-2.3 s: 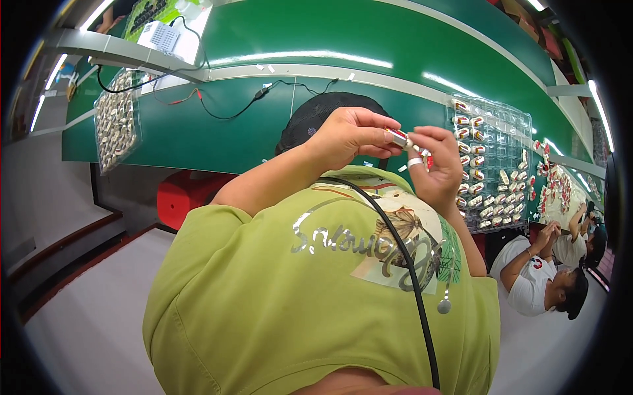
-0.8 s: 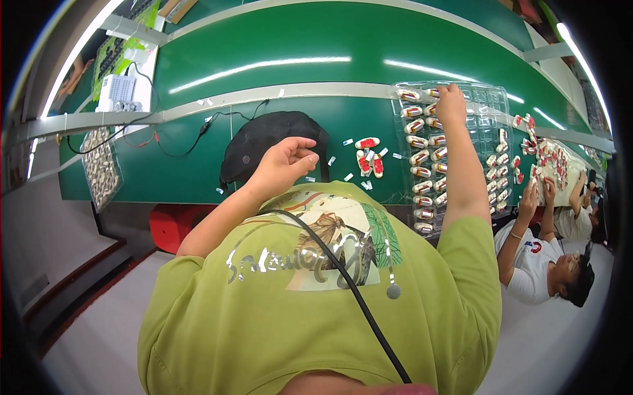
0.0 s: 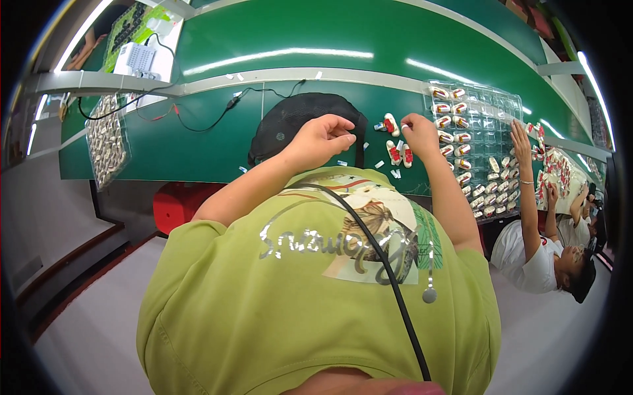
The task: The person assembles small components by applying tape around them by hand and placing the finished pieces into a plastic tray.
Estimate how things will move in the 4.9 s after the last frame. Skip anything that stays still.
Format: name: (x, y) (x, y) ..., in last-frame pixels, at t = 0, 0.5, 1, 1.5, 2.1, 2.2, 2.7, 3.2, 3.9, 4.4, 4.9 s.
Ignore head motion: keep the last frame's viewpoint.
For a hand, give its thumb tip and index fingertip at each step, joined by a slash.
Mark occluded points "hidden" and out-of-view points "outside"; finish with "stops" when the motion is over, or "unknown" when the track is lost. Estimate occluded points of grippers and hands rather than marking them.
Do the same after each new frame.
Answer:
white component with red tape and battery: (391, 124) (383, 124) (349, 133) (348, 137) (351, 131) (351, 124) (347, 119) (346, 119) (343, 119) stops
left hand: (352, 139)/(351, 129) (349, 135)/(349, 126) (356, 133)/(357, 132) (353, 127)/(360, 128) (356, 127)/(364, 129) (355, 127)/(364, 125) (353, 126)/(362, 118) (352, 124)/(359, 119) (352, 125)/(357, 118) stops
right hand: (405, 129)/(404, 124) (384, 129)/(384, 113) (376, 129)/(375, 109) (372, 130)/(369, 125) (373, 134)/(372, 124) (373, 134)/(372, 127) (364, 141)/(362, 134) (360, 140)/(359, 134) (360, 140)/(358, 133) (363, 143)/(359, 132) (397, 128)/(397, 122)

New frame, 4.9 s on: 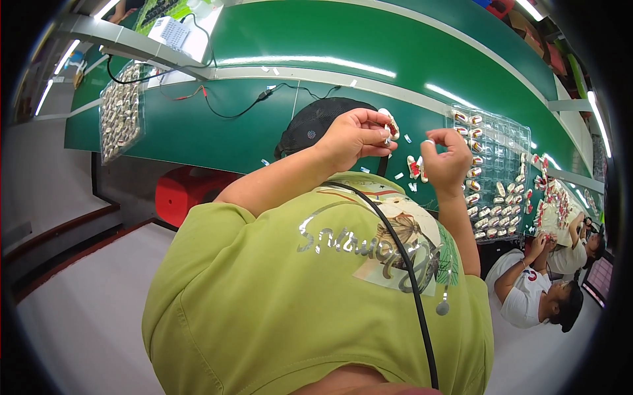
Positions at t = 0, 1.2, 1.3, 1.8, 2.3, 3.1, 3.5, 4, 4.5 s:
white component with red tape and battery: (389, 124) (389, 121) (389, 129) (374, 156) (371, 153) (371, 143) (369, 133) (373, 140) (379, 143)
left hand: (389, 131)/(389, 124) (388, 129)/(392, 122) (387, 131)/(390, 120) (377, 148)/(379, 150) (373, 146)/(378, 151) (375, 139)/(376, 140) (362, 131)/(368, 136) (367, 140)/(378, 131) (374, 135)/(381, 132)
right hand: (427, 141)/(428, 136) (397, 143)/(399, 134) (405, 140)/(404, 132) (394, 148)/(392, 136) (389, 154)/(390, 143) (390, 138)/(390, 135) (386, 137)/(383, 131) (389, 147)/(389, 141) (394, 154)/(394, 147)

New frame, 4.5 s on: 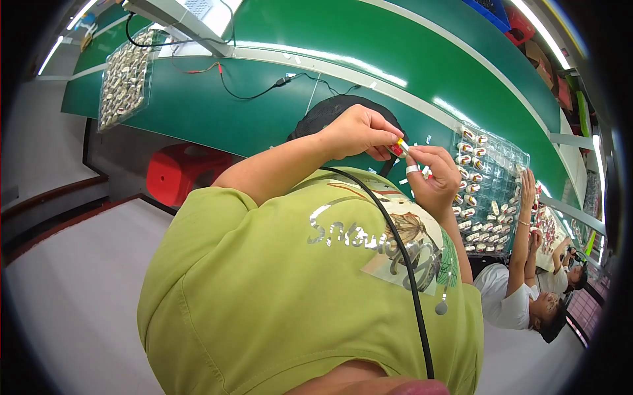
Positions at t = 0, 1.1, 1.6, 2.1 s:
left hand: (395, 139)/(401, 137) (389, 148)/(402, 140) (399, 145)/(403, 139) (399, 153)/(406, 142)

